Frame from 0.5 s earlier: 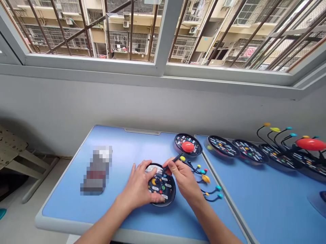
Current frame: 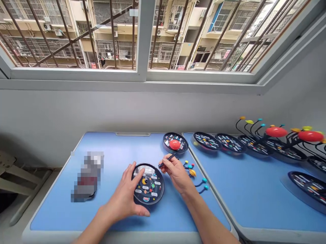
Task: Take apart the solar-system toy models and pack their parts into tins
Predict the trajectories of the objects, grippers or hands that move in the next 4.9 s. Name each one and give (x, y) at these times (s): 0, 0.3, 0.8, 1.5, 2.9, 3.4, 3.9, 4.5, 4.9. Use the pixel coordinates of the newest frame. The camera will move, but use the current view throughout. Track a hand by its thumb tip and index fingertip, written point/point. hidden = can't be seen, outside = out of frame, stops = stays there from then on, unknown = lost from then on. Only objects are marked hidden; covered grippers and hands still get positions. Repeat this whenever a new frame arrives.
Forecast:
black printed round lid: (148, 184) (146, 183) (143, 178) (144, 181) (143, 183) (146, 186) (150, 167) (149, 144) (148, 144)
clear round plastic tub: (148, 190) (149, 190) (147, 185) (145, 187) (130, 199) (133, 203) (122, 198) (132, 184) (141, 184)
thick black centre post: (167, 160) (169, 162) (165, 166) (163, 167) (168, 190) (163, 191) (169, 168) hidden hidden
left hand: (150, 216)/(144, 169) (149, 208)/(144, 173) (149, 202)/(140, 165) (146, 205)/(135, 163) (141, 209)/(132, 172) (144, 209)/(133, 172) (137, 210)/(120, 168) (132, 198)/(122, 165) (137, 202)/(131, 164)
right hand: (162, 158)/(164, 162) (166, 157)/(166, 163) (155, 168)/(157, 169) (153, 172)/(158, 174) (160, 198)/(155, 199) (160, 204)/(156, 204) (168, 178)/(169, 176) (158, 153)/(153, 152) (152, 153)/(152, 152)

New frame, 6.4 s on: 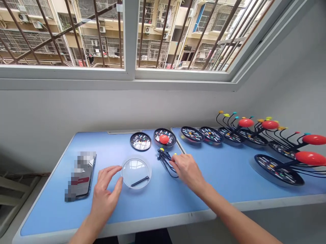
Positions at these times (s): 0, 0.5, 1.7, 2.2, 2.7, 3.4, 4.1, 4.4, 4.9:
straight black arm with ring end: hidden hidden (152, 182) (143, 158) (141, 164) (138, 173) (132, 171) stops
curved black rod with teal planet: hidden hidden (158, 144) (144, 133) (144, 135) (153, 130) (151, 150) (153, 145) (138, 158)
small teal planet ball: hidden hidden (150, 135) (137, 128) (137, 129) (145, 127) (160, 147) (161, 143) (130, 157)
left hand: (121, 177)/(123, 169) (145, 166)/(148, 163) (162, 170)/(160, 173) (148, 153)/(147, 160) unknown
right hand: (171, 159)/(172, 165) (168, 161)/(167, 166) (159, 156)/(155, 164) (144, 140)/(144, 149) (144, 141)/(147, 148) (155, 138)/(155, 144) (135, 161)/(135, 162) (143, 148)/(138, 154) (141, 160)/(142, 165)

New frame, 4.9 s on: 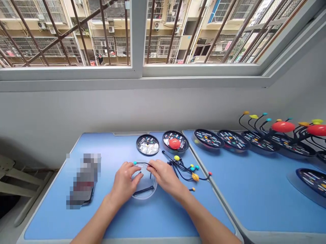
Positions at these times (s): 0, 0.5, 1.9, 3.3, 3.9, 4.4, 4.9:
curved black rod with teal planet: (144, 163) (142, 163) (149, 171) stops
straight black arm with ring end: hidden hidden (140, 176) hidden (134, 179) (133, 171) (135, 174)
curved black rod with teal planet: hidden hidden (165, 162) (146, 138) (160, 148) (163, 154) (150, 162)
small teal planet ball: (135, 163) (135, 162) hidden (132, 170) stops
small teal planet ball: hidden hidden (161, 153) (143, 131) (154, 139) (158, 144) (144, 155)
left hand: (140, 172)/(143, 172) (129, 164)/(132, 167) (139, 166)/(150, 173) (151, 158)/(153, 166) (138, 169)/(143, 174) (138, 169)/(143, 164) (142, 164)/(146, 157)
right hand: (148, 167)/(149, 173) (145, 166)/(145, 169) (167, 164)/(156, 169) (140, 144)/(146, 150) (157, 149)/(156, 153) (160, 156)/(159, 155) (152, 166)/(149, 168)

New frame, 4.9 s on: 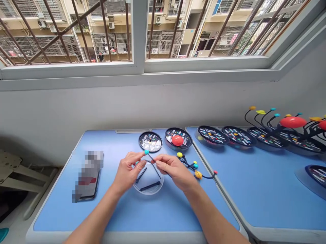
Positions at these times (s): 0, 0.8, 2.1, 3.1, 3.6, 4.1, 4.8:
curved black rod with teal planet: (154, 167) (154, 167) (133, 186) (154, 222) (128, 203) (141, 164) hidden
curved black rod with teal planet: (152, 159) hidden (155, 172) (149, 180) stops
small teal planet ball: (135, 166) (135, 166) hidden (161, 219) (179, 220) (150, 169) (150, 167)
small teal planet ball: (146, 152) hidden (147, 175) stops
left hand: (145, 161)/(149, 154) (141, 207)/(126, 227) (131, 170)/(134, 165) (152, 224)/(154, 236) (129, 204)/(128, 218) (140, 162)/(143, 168) (139, 165)/(140, 161)
right hand: (155, 163)/(152, 165) (170, 190)/(182, 201) (145, 158)/(146, 160) (156, 224)/(159, 224) (173, 212)/(175, 220) (152, 170)/(148, 168) (192, 186)/(190, 188)

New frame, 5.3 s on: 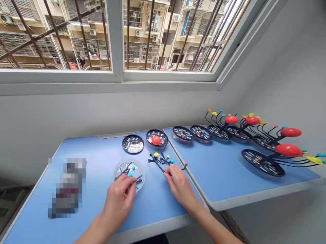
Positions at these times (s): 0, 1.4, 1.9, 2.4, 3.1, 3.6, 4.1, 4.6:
straight black arm with ring end: (159, 165) (101, 203) (113, 207) (122, 177) (120, 210) (111, 207) (128, 172) hidden
curved black rod with small yellow planet: hidden (175, 212) (152, 199) (143, 187) (135, 214) (117, 210) hidden hidden
small yellow planet ball: hidden hidden (151, 208) (147, 211) (141, 215) (139, 199) (137, 187) (136, 178)
left hand: (133, 182)/(139, 183) (103, 203)/(100, 225) (116, 189)/(123, 197) (132, 179)/(130, 186) (135, 213)/(125, 223) (123, 203)/(120, 222) (129, 173)/(135, 170) (130, 174)/(135, 173)
right hand: (167, 173)/(168, 180) (166, 198)/(173, 217) (149, 183)/(149, 194) (133, 176)/(136, 181) (134, 219)/(139, 221) (146, 214)/(150, 228) (138, 171)/(134, 174) (157, 169)/(156, 173)

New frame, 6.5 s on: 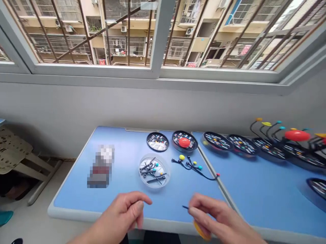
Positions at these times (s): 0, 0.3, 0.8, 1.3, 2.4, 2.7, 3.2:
orange ringed planet: hidden hidden (176, 181) (174, 204) (164, 169) stops
long curved black rod: hidden (174, 203) (162, 182) (162, 223) (163, 157) hidden hidden
straight black arm with ring end: hidden (155, 204) (157, 179) (152, 202) (156, 159) hidden hidden
black arm with small red planet: (207, 178) (207, 178) (207, 178) (207, 178) (207, 178) (207, 178) (200, 171)
left hand: (145, 198)/(149, 210) (165, 188)/(167, 206) (160, 189)/(158, 199) (171, 208)/(166, 217) (159, 160)/(160, 166) (158, 162)/(163, 166) (157, 161)/(160, 161)

